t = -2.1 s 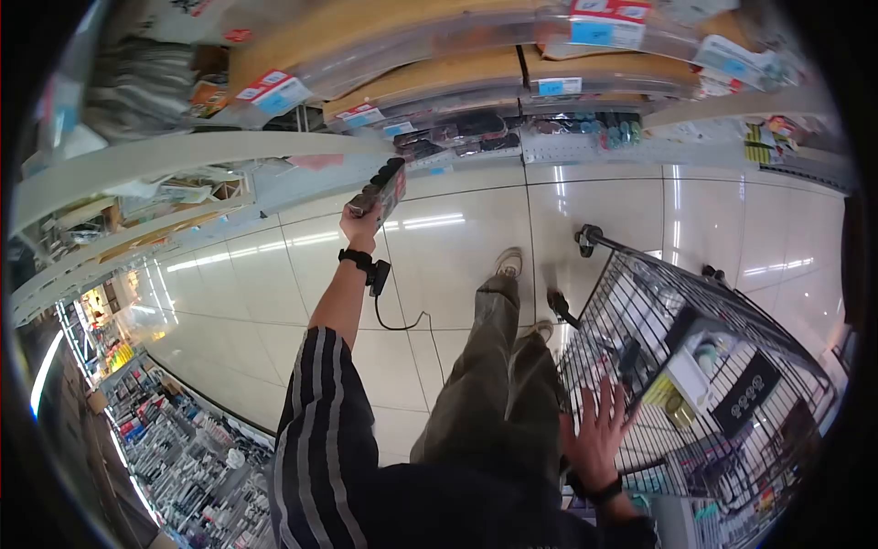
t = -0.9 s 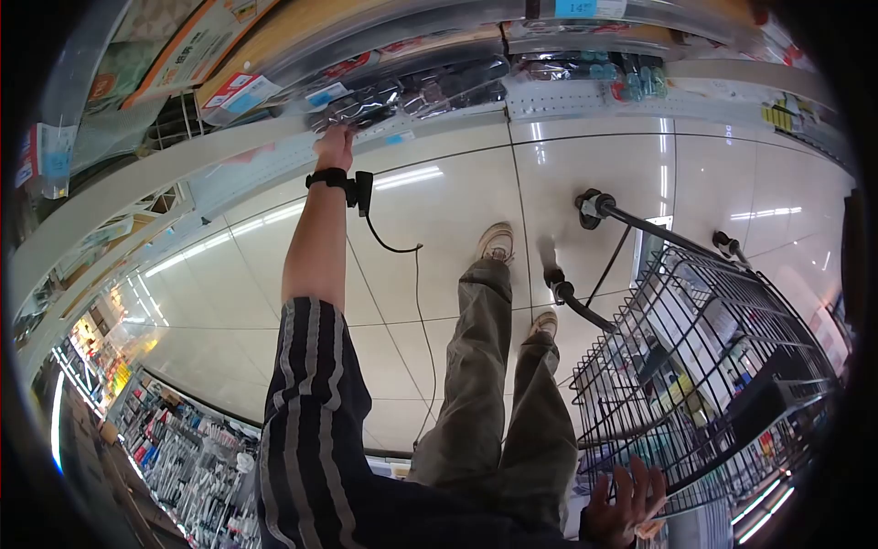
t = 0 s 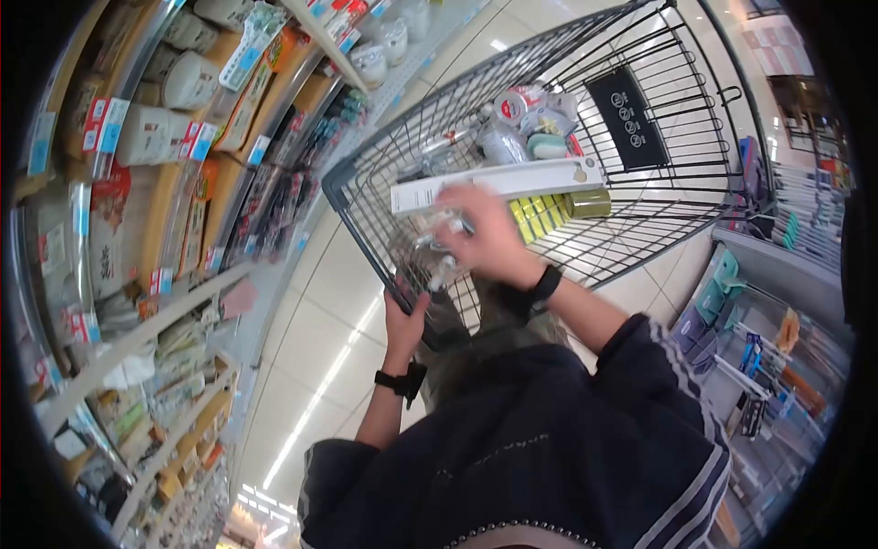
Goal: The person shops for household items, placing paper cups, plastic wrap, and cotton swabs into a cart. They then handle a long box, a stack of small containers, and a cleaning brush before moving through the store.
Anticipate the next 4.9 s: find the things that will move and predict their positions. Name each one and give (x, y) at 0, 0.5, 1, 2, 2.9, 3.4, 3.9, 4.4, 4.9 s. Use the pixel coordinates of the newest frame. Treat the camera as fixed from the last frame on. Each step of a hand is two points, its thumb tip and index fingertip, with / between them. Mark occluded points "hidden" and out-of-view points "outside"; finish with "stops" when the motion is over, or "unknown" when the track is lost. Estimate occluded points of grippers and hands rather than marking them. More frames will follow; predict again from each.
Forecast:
wire shopping cart: (535, 178) (534, 175) (547, 162) stops
long white box: (501, 184) (496, 189) (575, 194) (379, 349) (368, 300) (390, 242) (422, 147) (314, 112) (353, 117)
wrapped stack of clear plastic containers: (503, 144) (503, 144) (503, 144) (504, 156) (499, 157) (512, 135) (511, 77) (450, 34) outside
left hand: (418, 292)/(402, 278) (416, 306)/(402, 294) (490, 299)/(429, 286) (462, 412)/(409, 429) (444, 358)/(405, 341) (446, 311)/(408, 293) (445, 224)/(411, 201) (326, 155)/(300, 144) (332, 145)/(310, 127)
right hand: (442, 230)/(443, 202) (551, 185)/(546, 162) (648, 161)/(631, 128) (514, 192)/(537, 168) (500, 175)/(517, 155) (540, 141)/(521, 146) (527, 138)/(519, 111) (417, 86)/(473, 47) outside

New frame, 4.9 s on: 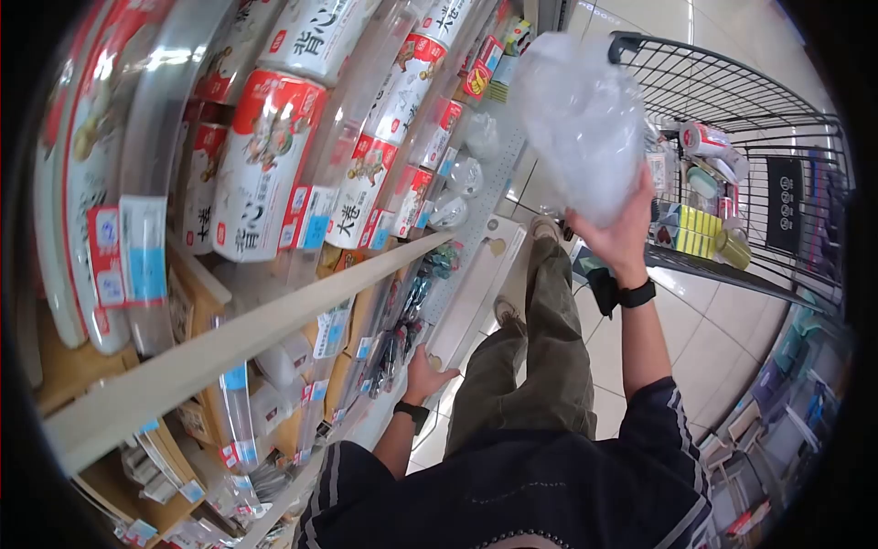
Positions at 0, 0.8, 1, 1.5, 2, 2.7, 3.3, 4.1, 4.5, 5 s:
wire shopping cart: (720, 178) (720, 178) (720, 178) (720, 178) (720, 178) hidden (746, 169) stops
long white box: (471, 302) (454, 282) (463, 287) (465, 286) (485, 281) (591, 264) (644, 355) (619, 401) (592, 411) (704, 283)
wrapped stack of clear plastic containers: (583, 126) (530, 126) (500, 124) (481, 115) (485, 126) stops
left hand: (455, 372)/(427, 345) (469, 338)/(447, 340) (477, 344)/(450, 345) (488, 349)/(451, 353) (519, 336)/(476, 335) (648, 344)/(607, 329) (674, 368)/(634, 383) (652, 410)/(616, 426) (685, 464)/(642, 457) (780, 316)/(731, 298)
right hand: (580, 210)/(641, 159) (526, 140)/(551, 115) (509, 134)/(520, 111) (498, 119)/(502, 93) (723, 40)/(745, 30) (803, 169)/(793, 141) (744, 181)/(752, 176) (775, 146)/(786, 124) unknown

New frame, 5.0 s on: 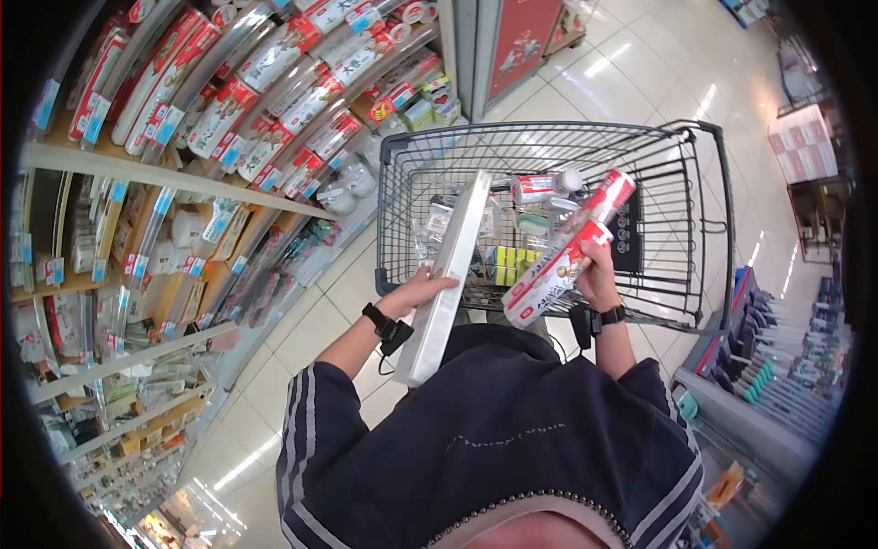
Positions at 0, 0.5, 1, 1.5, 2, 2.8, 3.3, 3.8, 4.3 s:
long white box: (449, 274) (463, 231) (478, 188) stops
shorter red-and-white plastic wrap roll: (556, 274) (496, 294) (425, 282) (260, 101) hidden hidden hidden hidden outside
longer red-and-white plastic wrap roll: (583, 226) (456, 255) (348, 301) (293, 316) (275, 323) (244, 262) (242, 263) (238, 274) (245, 284)
left hand: (458, 282)/(436, 270) (486, 303)/(482, 268) (389, 350)/(375, 319) (334, 335)/(320, 321) (317, 326)/(301, 323) (278, 272)/(268, 267) (273, 270)/(263, 265) (266, 274)/(258, 272) (272, 283)/(263, 284)
right hand: (583, 243)/(577, 220) (501, 236)/(478, 231) (447, 221)/(431, 223) (259, 14)/(258, 38) unknown

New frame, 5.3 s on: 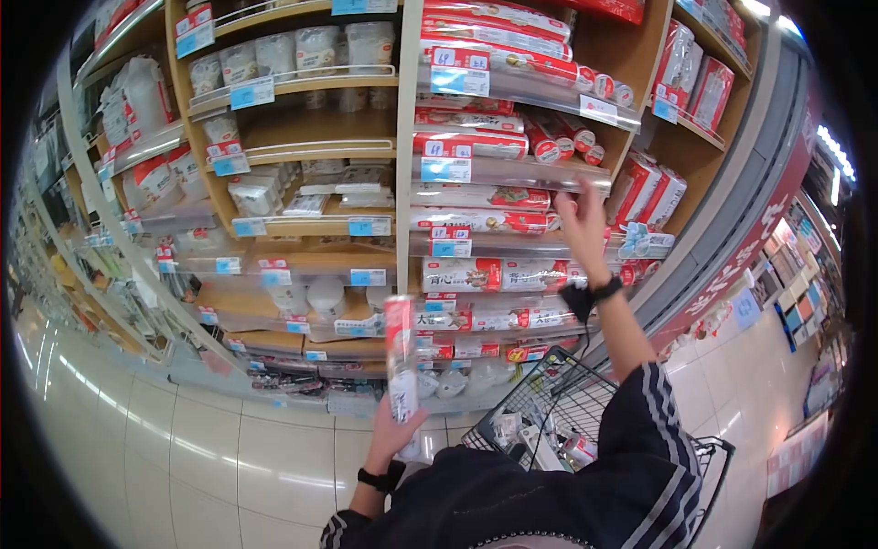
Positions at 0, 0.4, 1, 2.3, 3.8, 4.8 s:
wire shopping cart: (583, 432) (583, 432) (583, 432) (583, 432) (613, 466) (628, 447)
longer red-and-white plastic wrap roll: (402, 373) (523, 334) (518, 207) (566, 204) hidden hidden
pack of white paper cups: hidden hidden hidden hidden (580, 489) (570, 440)
left hand: (425, 413)/(406, 392) (490, 394)/(477, 348) (432, 377)/(431, 368) (399, 387)/(401, 387) (498, 444)/(479, 422) (559, 460)/(539, 447)
right hand: (558, 201)/(573, 178) (575, 291)/(559, 298) (580, 215)/(563, 215) (568, 210)/(577, 200) (575, 484)/(577, 491) (577, 456)/(573, 436)

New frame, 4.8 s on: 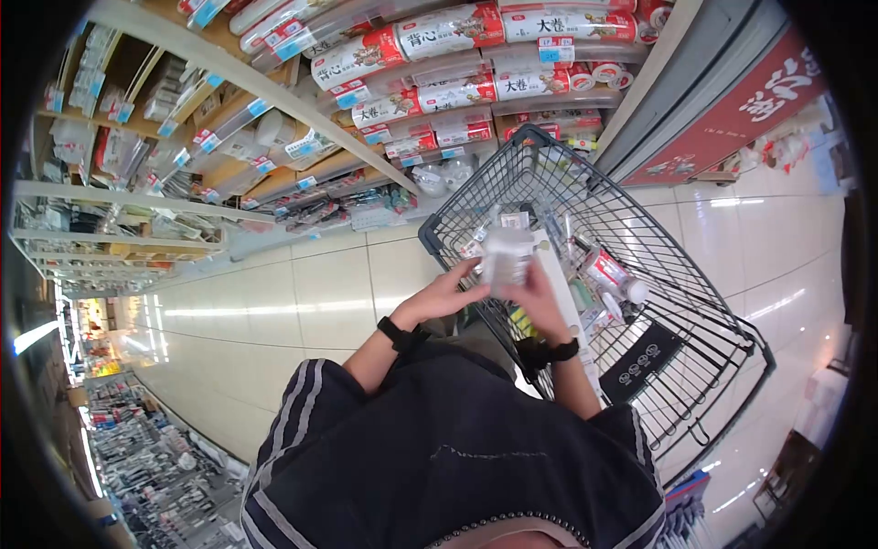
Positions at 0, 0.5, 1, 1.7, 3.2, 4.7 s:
wire shopping cart: (597, 295) (562, 304) (527, 309) (504, 351) (524, 376) (570, 360)
pack of white paper cups: (506, 258) (355, 251) (258, 232) (252, 216) (305, 115) hidden
left hand: (484, 287)/(474, 262) (333, 248)/(355, 242) (234, 236)/(251, 226) (239, 218)/(251, 209) (309, 122)/(295, 101) (402, 302)/(406, 290)
right hand: (502, 288)/(508, 254) (442, 303)/(472, 271) (454, 302)/(474, 304) (430, 365)/(446, 370) (422, 400)/(423, 401) (588, 338)/(590, 343)

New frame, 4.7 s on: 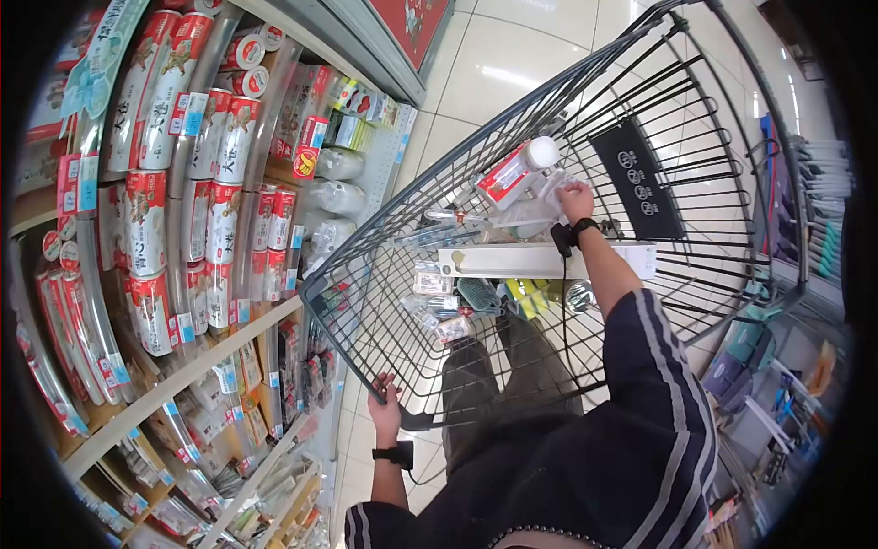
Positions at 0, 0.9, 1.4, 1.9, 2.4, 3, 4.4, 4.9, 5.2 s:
wire shopping cart: (562, 233) (385, 490) (439, 409) (442, 398) (440, 397) (438, 409) (447, 396) (442, 384) (441, 389)
clear tub of cotton swabs: (560, 196) (267, 466) (165, 483) (144, 467) stops
small flat clear box: hidden hidden (140, 458) (140, 458) (140, 458) (140, 458) (131, 417) (122, 405) (123, 425)
left hand: (391, 387)/(384, 375) (280, 489)/(260, 473) (180, 505)/(175, 501) (160, 492)/(159, 490) (156, 490)/(159, 489) (154, 487)/(160, 488) (117, 437)/(117, 442) (121, 430)/(120, 437) (132, 448)/(125, 439)
right hand: (555, 190)/(563, 189) (333, 460)/(310, 435) (393, 421)/(404, 400) (396, 415)/(413, 399) (398, 414)/(412, 402) (396, 421)/(408, 411) (391, 421)/(397, 408) (388, 411)/(396, 402) (386, 411)/(394, 402)

